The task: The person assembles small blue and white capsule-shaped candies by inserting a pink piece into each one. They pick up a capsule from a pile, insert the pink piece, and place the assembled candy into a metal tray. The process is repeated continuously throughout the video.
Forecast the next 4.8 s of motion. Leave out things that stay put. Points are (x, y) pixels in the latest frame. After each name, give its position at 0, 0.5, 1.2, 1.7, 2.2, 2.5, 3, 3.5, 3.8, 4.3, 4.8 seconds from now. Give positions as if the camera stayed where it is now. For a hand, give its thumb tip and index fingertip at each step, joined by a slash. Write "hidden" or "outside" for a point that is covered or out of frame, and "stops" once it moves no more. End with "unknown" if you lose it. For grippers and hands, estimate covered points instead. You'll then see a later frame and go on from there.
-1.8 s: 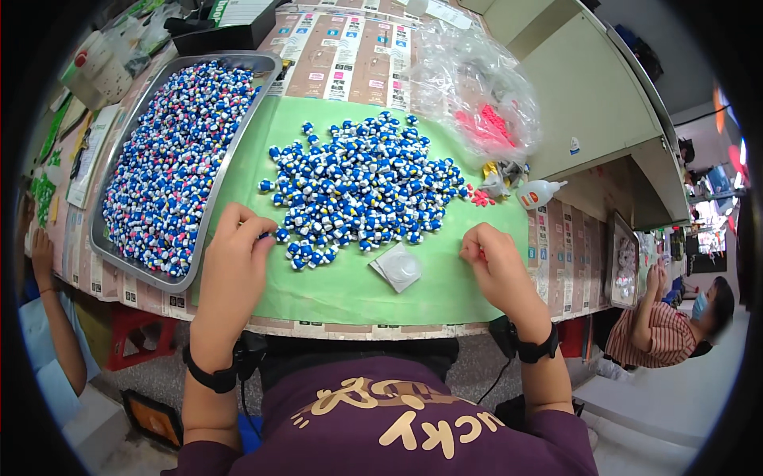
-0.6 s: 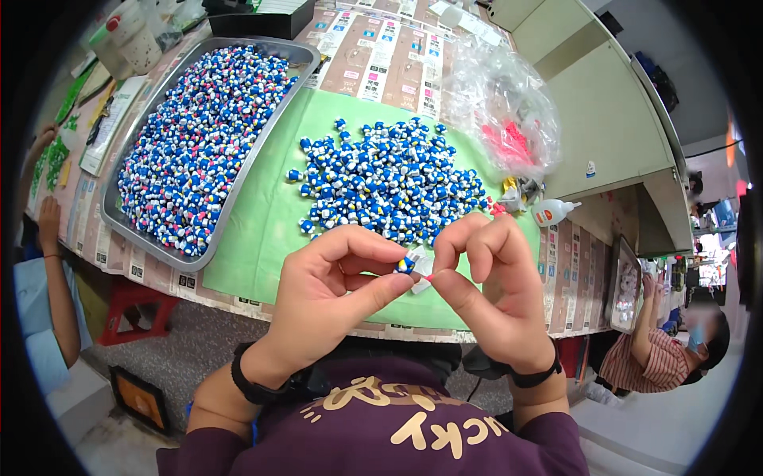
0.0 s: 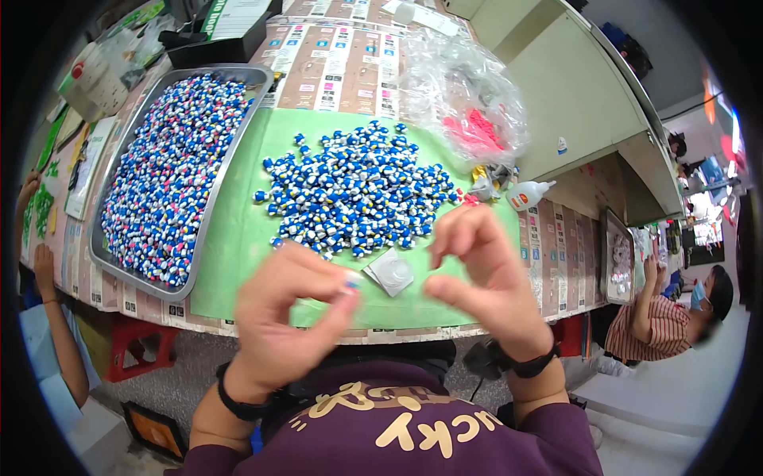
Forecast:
blue and white capsule candy: hidden hidden (295, 260) (303, 274) (318, 265) (327, 260) (343, 252) (375, 258) (382, 270) hidden hidden
small pink piece: hidden hidden hidden hidden (398, 287) (405, 280) (394, 271) (381, 262) hidden hidden hidden
left hand: (339, 292)/(331, 281) (204, 232)/(198, 221) (289, 267)/(294, 250) (335, 274)/(347, 255) (389, 292)/(395, 287) (381, 283)/(389, 274) (338, 269)/(342, 238) (370, 277)/(365, 246) (378, 286)/(377, 269) (175, 232)/(167, 225) (298, 295)/(294, 275)
right hand: (427, 276)/(458, 250) (480, 244)/(484, 241) (465, 244)/(467, 238) (432, 292)/(448, 288) (404, 293)/(424, 294) (421, 278)/(429, 275) (421, 259)/(423, 258) (392, 266)/(420, 265) (392, 275)/(429, 269) (485, 263)/(487, 258) (478, 258)/(476, 258)

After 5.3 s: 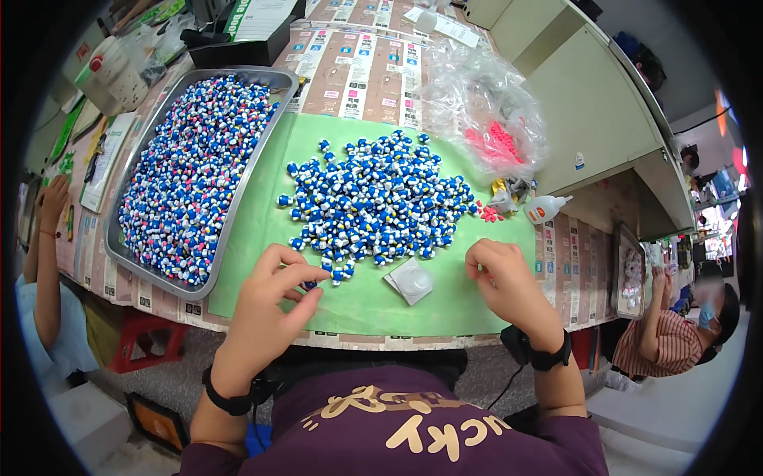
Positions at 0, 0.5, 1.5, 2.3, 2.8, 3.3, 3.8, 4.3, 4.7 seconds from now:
blue and white capsule candy: (309, 284) (326, 280) (369, 268) (396, 286) hidden hidden hidden hidden hidden
small pink piece: hidden (421, 316) (429, 276) hidden hidden hidden hidden hidden hidden
left hand: (320, 294)/(326, 278) (411, 312)/(420, 308) (366, 285)/(370, 256) (390, 301)/(390, 283) (205, 236)/(199, 225) (341, 286)/(340, 272) (405, 300)/(417, 292) (401, 311)/(409, 312) (354, 280)/(366, 259)
right hand: (476, 275)/(474, 275) (429, 322)/(440, 326) (444, 273)/(452, 274) (401, 293)/(431, 284) (497, 265)/(498, 261) (484, 263)/(481, 259) (440, 307)/(460, 307) (431, 328)/(433, 329) (444, 277)/(440, 280)

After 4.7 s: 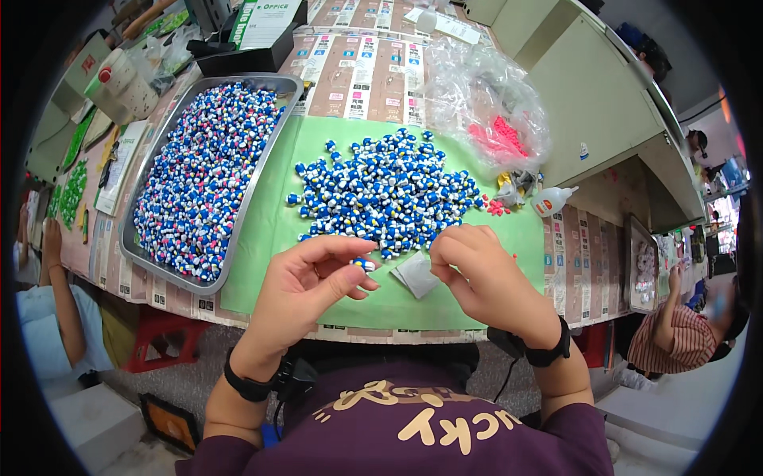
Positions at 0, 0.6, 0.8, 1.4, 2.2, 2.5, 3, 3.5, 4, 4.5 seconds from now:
blue and white capsule candy: (356, 264) (398, 268) (402, 270) (316, 265) hidden hidden hidden hidden hidden hidden
blue and white capsule candy: hidden hidden hidden (343, 264) (335, 269) (344, 265) (365, 263) (389, 259) (381, 252) (409, 260)
small pink piece: hidden (416, 277) (413, 275) (323, 264) hidden hidden hidden hidden hidden hidden
small pink piece: hidden hidden hidden hidden hidden (481, 250) (425, 285) (429, 274) (432, 264) (414, 263)
left hand: (361, 272)/(373, 251) (393, 282)/(399, 249) (402, 289)/(397, 252) (318, 273)/(317, 254) (341, 278)/(334, 264) (345, 268)/(348, 259) (415, 291)/(423, 282) (386, 273)/(395, 251) (373, 267)/(375, 241) (406, 279)/(402, 250)
right hand: (453, 270)/(448, 272) (426, 280)/(454, 285) (419, 280)/(448, 289) (497, 247)/(516, 241) (493, 249)/(496, 243) (486, 250)/(498, 249) (434, 288)/(454, 287) (458, 269)/(454, 268) (448, 264)/(451, 263) (426, 266)/(445, 269)

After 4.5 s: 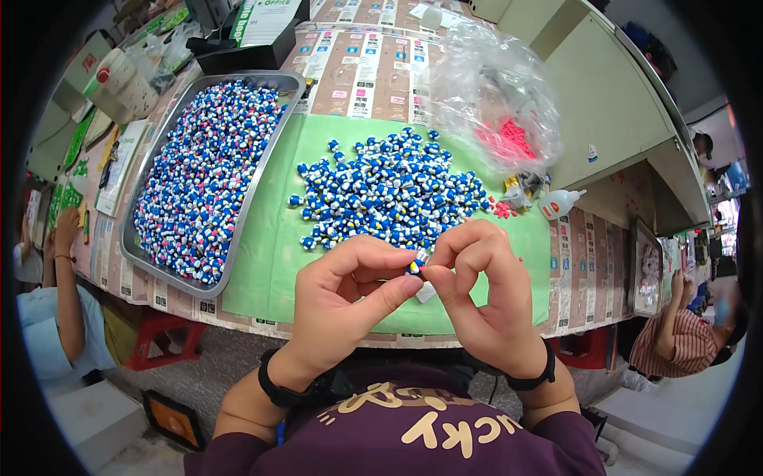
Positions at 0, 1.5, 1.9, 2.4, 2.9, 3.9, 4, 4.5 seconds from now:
blue and white capsule candy: hidden (360, 272) (369, 269) (382, 264) (397, 259) (414, 270) (414, 272) hidden
small pink piece: hidden hidden (437, 305) (430, 292) (442, 263) hidden hidden hidden
left hand: (412, 286)/(409, 257) (361, 279)/(370, 264) (423, 307)/(433, 297) (417, 299)/(422, 287) (385, 276)/(403, 262) (413, 286)/(411, 263) (410, 288)/(408, 267) (190, 229)/(185, 220)
right hand: (432, 274)/(452, 279) (487, 283)/(497, 284) (450, 317)/(467, 324) (440, 297)/(461, 306) (463, 268)/(463, 269) (422, 280)/(452, 288) (421, 282)/(454, 285) (522, 264)/(526, 260)

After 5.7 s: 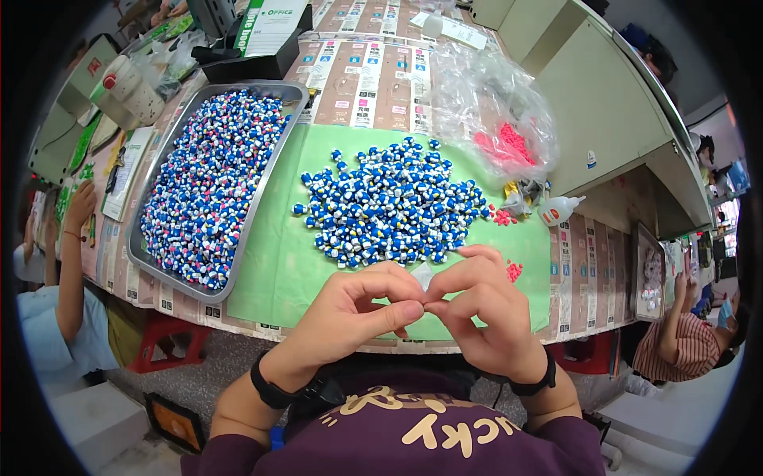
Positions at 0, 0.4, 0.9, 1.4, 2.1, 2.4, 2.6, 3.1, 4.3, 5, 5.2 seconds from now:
blue and white capsule candy: hidden hidden (363, 269) (396, 272) (410, 291) (240, 236) hidden hidden hidden hidden hidden
blue and white capsule candy: hidden hidden hidden hidden hidden hidden hidden (331, 258) hidden (393, 270) (408, 279)
small pink piece: (423, 306) (426, 303) (430, 291) (434, 278) hidden hidden hidden hidden hidden hidden hidden
small pink piece: hidden hidden hidden hidden hidden hidden hidden hidden (438, 309) (421, 286) (414, 284)
left hand: (418, 313)/(429, 304) (417, 313)/(417, 304) (369, 283)/(369, 254) (387, 284)/(388, 255) (396, 302)/(399, 292) (240, 246)/(233, 239) (208, 238)/(198, 224) (332, 264)/(331, 255) (409, 310)/(421, 299) (388, 288)/(390, 261) (403, 297)/(404, 269)
right hand: (441, 307)/(446, 313) (434, 305)/(461, 304) (459, 275)/(451, 276) (443, 278)/(469, 281) (423, 289)/(456, 278) (522, 257)/(532, 255) (518, 258)/(521, 255) (513, 264)/(511, 263) (445, 303)/(468, 294) (433, 283)/(457, 283) (428, 285)/(451, 288)

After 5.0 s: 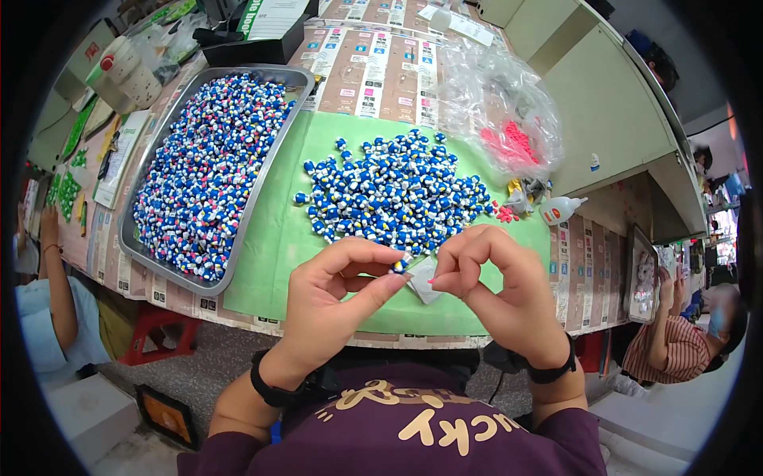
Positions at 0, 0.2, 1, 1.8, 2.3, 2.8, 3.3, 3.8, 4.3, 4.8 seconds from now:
blue and white capsule candy: (401, 264) (417, 275) (208, 212) hidden hidden hidden hidden hidden hidden hidden
blue and white capsule candy: hidden hidden hidden (349, 263) (356, 263) (365, 263) (376, 262) (414, 261) (421, 277) (191, 216)
small pink piece: hidden hidden hidden hidden (450, 299) (438, 297) (437, 285) (436, 270) hidden hidden
left hand: (395, 283)/(398, 255) (411, 292)/(414, 264) (207, 223)/(204, 214) (346, 271)/(350, 258) (429, 307)/(439, 295) (426, 301)/(432, 291) (377, 275)/(386, 253) (406, 280)/(406, 249) (416, 292)/(416, 276) (198, 226)/(190, 217)
right hand: (441, 279)/(468, 280) (437, 281)/(462, 285) (525, 268)/(528, 265) (514, 265)/(515, 265) (464, 300)/(482, 313) (447, 300)/(478, 305) (455, 273)/(460, 272) (446, 268)/(478, 276) (428, 286)/(462, 285) (528, 264)/(534, 262)

